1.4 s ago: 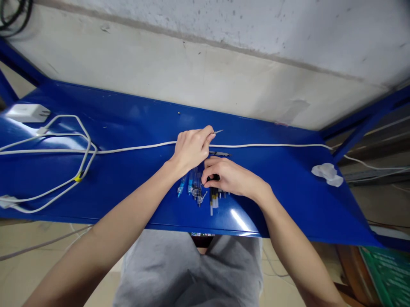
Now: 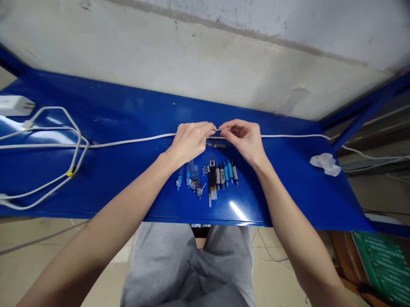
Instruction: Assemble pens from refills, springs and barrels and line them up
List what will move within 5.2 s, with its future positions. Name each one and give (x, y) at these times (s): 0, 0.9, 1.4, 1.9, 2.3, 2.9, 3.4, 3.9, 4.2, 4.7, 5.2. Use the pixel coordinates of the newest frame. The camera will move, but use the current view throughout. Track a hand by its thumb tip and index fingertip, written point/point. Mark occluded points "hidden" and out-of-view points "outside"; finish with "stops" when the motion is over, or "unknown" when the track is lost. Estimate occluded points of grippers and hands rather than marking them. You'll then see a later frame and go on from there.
clear pen barrel with black refill: (212, 131) hidden hidden hidden hidden hidden hidden hidden (221, 135) (218, 133) (217, 131)
grey pen grip section: (235, 174) (235, 174) (235, 174) (235, 174) (235, 174) (248, 164) (248, 158) (248, 136) (235, 130) (230, 129) (231, 129)
left hand: (209, 131)/(215, 133) (212, 133)/(219, 133) (218, 135)/(212, 139) (216, 132)/(215, 135) (217, 131)/(216, 136) (214, 132)/(216, 137) (216, 134)/(218, 138) (216, 137)/(217, 141) (218, 139)/(218, 143) (216, 134)/(217, 139) (215, 132)/(216, 137)
right hand: (221, 131)/(220, 129) (217, 129)/(224, 131) (218, 128)/(223, 142) (220, 126)/(222, 135) (225, 122)/(224, 134) (232, 186)/(233, 152) (244, 167)/(244, 147) (261, 112)/(241, 136) (246, 111)/(230, 127) (244, 113)/(229, 128) (242, 113)/(230, 128)

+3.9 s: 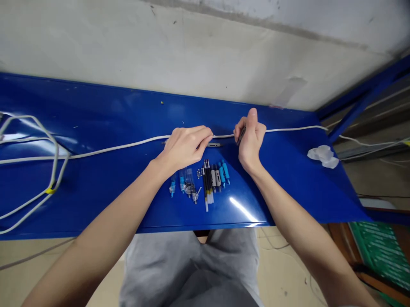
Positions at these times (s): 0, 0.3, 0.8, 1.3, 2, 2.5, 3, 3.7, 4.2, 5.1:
clear pen barrel with black refill: hidden (213, 135) (209, 133) (208, 131) (206, 130) (204, 135) (205, 135) (204, 127) (201, 129) (204, 127)
grey pen grip section: (242, 135) (229, 129) (222, 129) (222, 129) (217, 128) (215, 135) (217, 137) (215, 129) (216, 132) (219, 128)
left hand: (208, 137)/(210, 142) (210, 139)/(211, 143) (208, 135)/(209, 139) (206, 133)/(209, 137) (208, 131)/(208, 134) (206, 136)/(209, 135) (206, 140)/(224, 115) (207, 126)/(205, 125) (212, 133)/(207, 123) (208, 127)/(202, 129)
right hand: (253, 109)/(234, 135) (237, 109)/(222, 126) (235, 111)/(220, 127) (233, 112)/(222, 127) (222, 119)/(220, 125) (209, 136)/(209, 133) (206, 135)/(210, 137) (221, 120)/(221, 127) (224, 119)/(227, 137) (228, 116)/(231, 140)

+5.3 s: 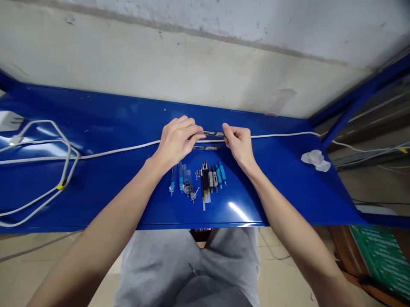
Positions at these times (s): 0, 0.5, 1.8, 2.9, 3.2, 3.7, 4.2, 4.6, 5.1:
clear pen barrel with black refill: (206, 133) (198, 144) (194, 148) stops
grey pen grip section: (219, 134) (216, 144) (213, 146) stops
clear pen barrel with blue clicker: (173, 181) (173, 181) (173, 181) (173, 171) (169, 168) (203, 114) (206, 125) (203, 127) (203, 127)
left hand: (207, 133)/(204, 135) (205, 146)/(199, 146) (190, 138)/(182, 149) (177, 167)/(179, 166) (172, 164)/(176, 154) (199, 119)/(212, 115) (204, 127)/(209, 124) stops
right hand: (224, 121)/(230, 143) (205, 146)/(206, 145) (214, 137)/(219, 142) (206, 208)/(199, 163) (213, 203)/(210, 159) (213, 117)/(244, 84) (211, 123)/(229, 100) (210, 128)/(228, 99) (210, 130)/(215, 111)

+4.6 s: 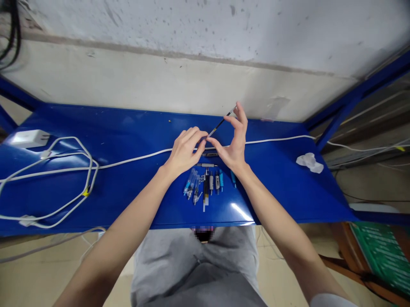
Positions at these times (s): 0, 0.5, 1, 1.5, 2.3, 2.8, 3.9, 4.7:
black ink refill: (221, 123) (220, 123) (220, 128) (218, 133) (222, 135) (210, 136) stops
right hand: (210, 140)/(224, 115) (209, 141)/(213, 124) (210, 141)/(214, 125) (212, 142)/(214, 127) (211, 140)/(207, 140) (213, 135)/(211, 118) (213, 170)/(208, 162) (196, 192)/(198, 195)

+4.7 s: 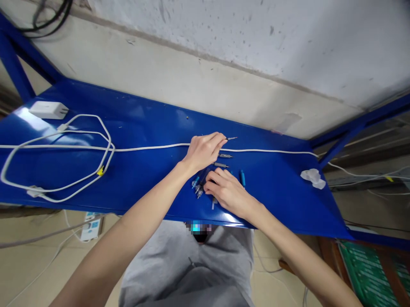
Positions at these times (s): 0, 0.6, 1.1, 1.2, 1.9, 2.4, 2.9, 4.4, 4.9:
clear pen barrel with blue clicker: (224, 140) (224, 141) (223, 139) (220, 140) (218, 140) (207, 138) hidden hidden hidden
black ink refill: (231, 139) (230, 139) (229, 138) (226, 139) (224, 139) (224, 143) hidden hidden hidden
small metal spring: hidden hidden (235, 147) (239, 139) (230, 141) (228, 145) hidden hidden hidden
left hand: (226, 140)/(224, 143) (224, 141)/(223, 144) (223, 140)/(222, 143) (223, 140)/(221, 143) (222, 140)/(218, 142) (221, 141)/(222, 142) (229, 148)/(226, 149) (225, 145)/(225, 147) (229, 147)/(226, 147)
right hand: (208, 189)/(208, 193) (206, 187)/(206, 189) (233, 147)/(232, 150) (244, 133)/(245, 136) (233, 139)/(231, 140) (230, 142)/(230, 144) (236, 142)/(236, 148) (229, 140)/(231, 148) (229, 142)/(232, 149)

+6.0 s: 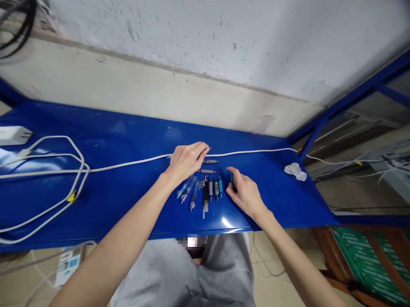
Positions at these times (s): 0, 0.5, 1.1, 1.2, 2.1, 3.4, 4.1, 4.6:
blue pen grip section: (231, 179) (219, 141) (214, 146) (214, 146) (207, 153) (218, 145) (220, 147) (222, 144)
left hand: (207, 149)/(208, 150) (202, 147)/(203, 149) (204, 149)/(205, 150) (203, 150)/(205, 150) (199, 159)/(213, 136) (204, 144)/(202, 145) (205, 145)/(205, 145) (197, 142)/(202, 133)
right hand: (231, 184)/(226, 169) (227, 135)/(220, 139) (218, 140)/(213, 145) (217, 141)/(213, 145) (210, 151)/(203, 152) (220, 139)/(220, 152) (223, 137)/(224, 158) (219, 140)/(218, 143)

